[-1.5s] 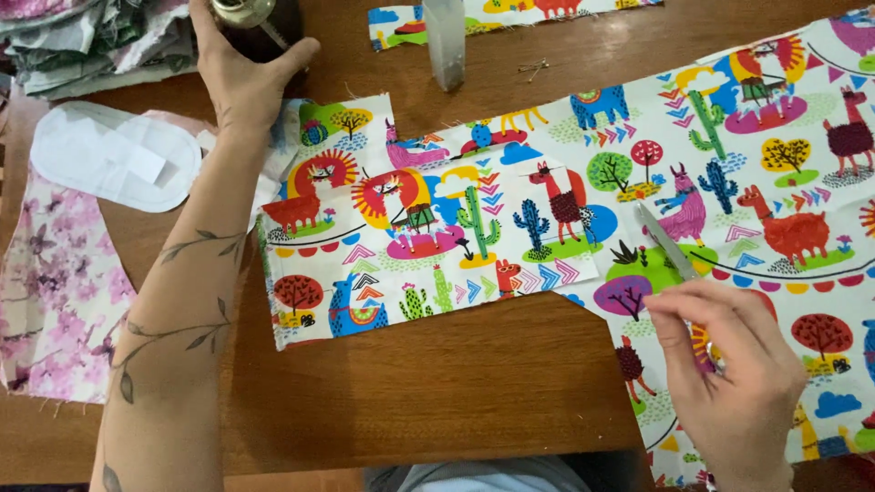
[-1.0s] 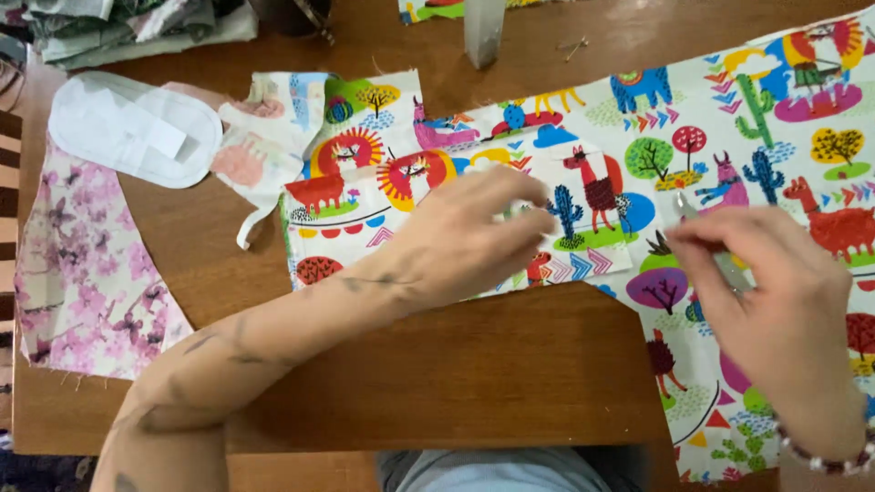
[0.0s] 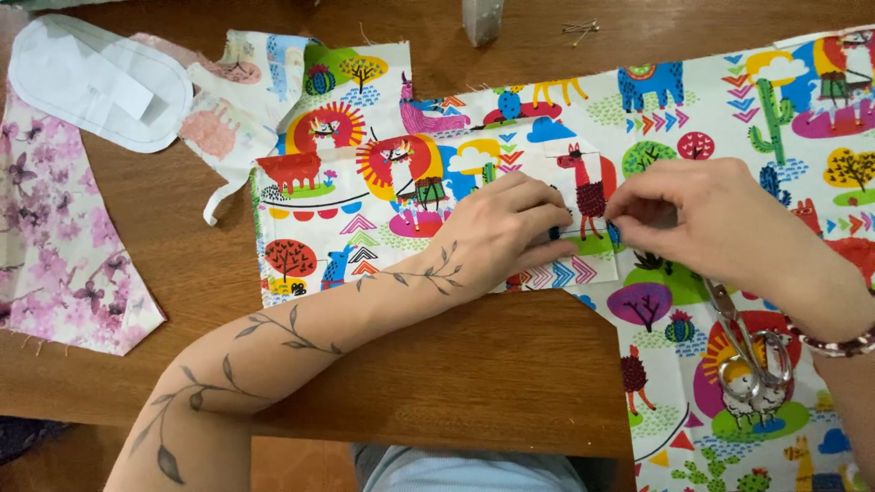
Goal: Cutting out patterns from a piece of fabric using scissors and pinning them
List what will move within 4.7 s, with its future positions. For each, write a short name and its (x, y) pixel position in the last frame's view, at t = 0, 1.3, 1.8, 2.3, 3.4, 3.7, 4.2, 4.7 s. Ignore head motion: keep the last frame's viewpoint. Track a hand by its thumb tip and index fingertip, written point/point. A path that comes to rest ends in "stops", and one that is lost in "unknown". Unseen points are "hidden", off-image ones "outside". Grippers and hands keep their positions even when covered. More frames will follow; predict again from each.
left hand: (577, 248)/(565, 224) (574, 245)/(587, 223) (575, 257)/(595, 233) (588, 263)/(610, 239) (595, 265)/(609, 241) (599, 264)/(610, 245) (596, 265)/(614, 243) (593, 264)/(618, 229)
right hand: (617, 227)/(611, 219) (619, 157)/(622, 147) (577, 49)/(571, 46) (566, 27)/(578, 31) (593, 109)/(583, 107) (588, 113)/(578, 115) (584, 124)/(574, 114) outside

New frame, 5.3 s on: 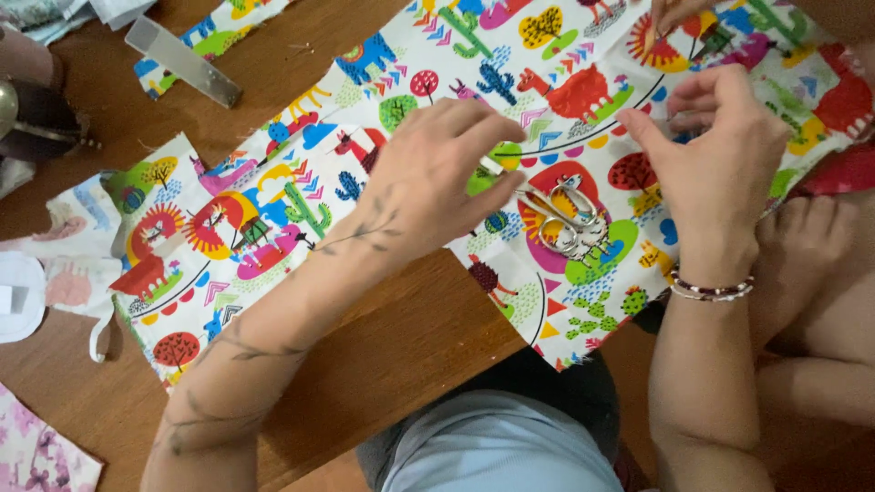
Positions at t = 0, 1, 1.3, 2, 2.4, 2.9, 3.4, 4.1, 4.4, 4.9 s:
sewing pin: hidden (553, 206) (541, 222) hidden hidden (509, 216) hidden hidden hidden hidden
left hand: (522, 170)/(518, 136) (550, 194)/(552, 185) (509, 257)/(507, 246) (572, 194)/(570, 84) (565, 221)/(576, 138) (360, 247)/(351, 200) (341, 228)/(332, 198) (343, 206)/(323, 179) stops
right hand: (621, 117)/(675, 101) (563, 212)/(581, 204) (541, 229)/(559, 225) (532, 240)/(551, 230) (555, 230)/(563, 221) (511, 223)/(526, 219) (437, 194)/(434, 164) (339, 109)/(350, 105) (340, 109)/(333, 100) (316, 125)/(318, 125)

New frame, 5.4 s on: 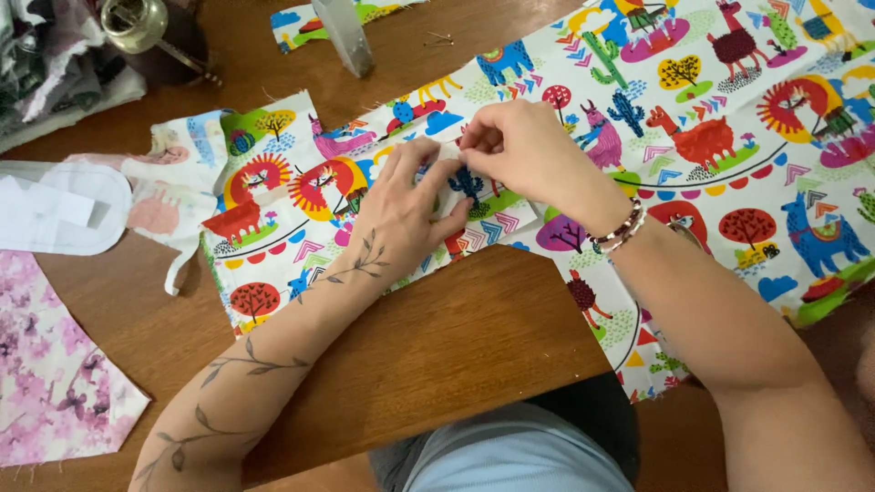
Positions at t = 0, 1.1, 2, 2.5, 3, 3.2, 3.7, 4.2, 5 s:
left hand: (466, 199)/(453, 170) (468, 198)/(444, 160) (479, 206)/(445, 159) (482, 212)/(461, 152) (524, 225)/(531, 156) (650, 272)/(671, 218) outside outside outside
right hand: (462, 156)/(465, 155) (459, 158)/(460, 161) (447, 147)/(458, 136) outside outside outside outside outside outside

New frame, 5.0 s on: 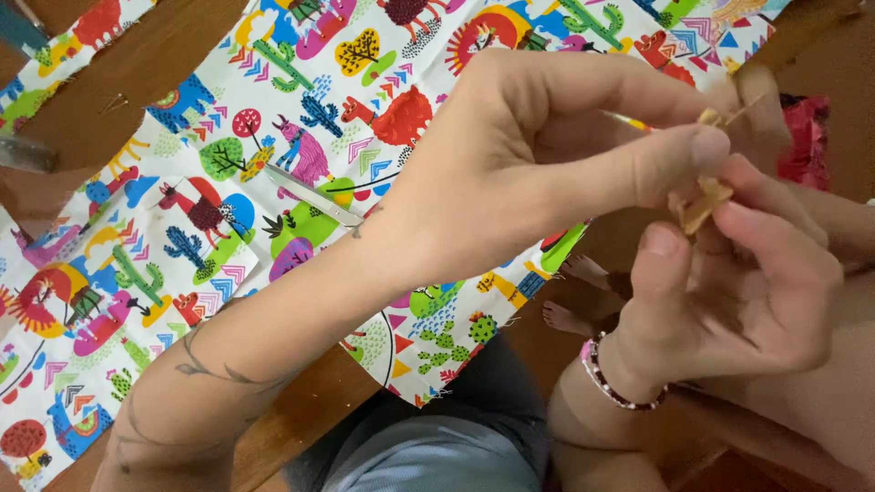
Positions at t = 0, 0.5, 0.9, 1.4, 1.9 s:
small tan toy animal figure: (708, 184) (629, 211) (772, 56) (785, 25) outside
left hand: (706, 150)/(725, 151) (628, 185)/(662, 153) (441, 341)/(472, 273) (280, 421)/(309, 364) (216, 420)/(240, 368)
right hand: (670, 229)/(730, 215) (627, 226)/(697, 233) (744, 85)/(818, 72) (779, 53)/(858, 31) outside

